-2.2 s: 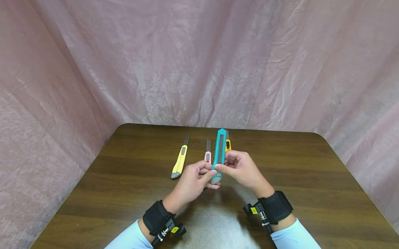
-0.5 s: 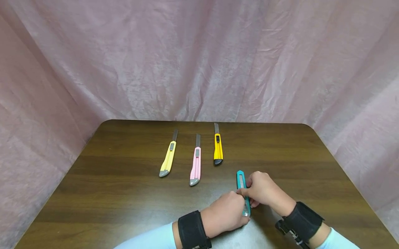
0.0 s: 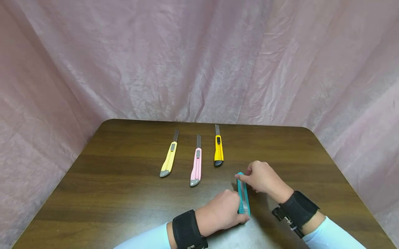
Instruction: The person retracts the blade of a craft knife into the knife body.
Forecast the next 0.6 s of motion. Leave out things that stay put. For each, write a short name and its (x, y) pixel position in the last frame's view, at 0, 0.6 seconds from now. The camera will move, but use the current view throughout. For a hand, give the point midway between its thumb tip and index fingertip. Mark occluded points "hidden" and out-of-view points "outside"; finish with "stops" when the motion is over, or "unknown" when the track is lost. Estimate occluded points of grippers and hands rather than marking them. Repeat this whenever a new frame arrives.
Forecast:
right hand: (239, 177) (217, 141)

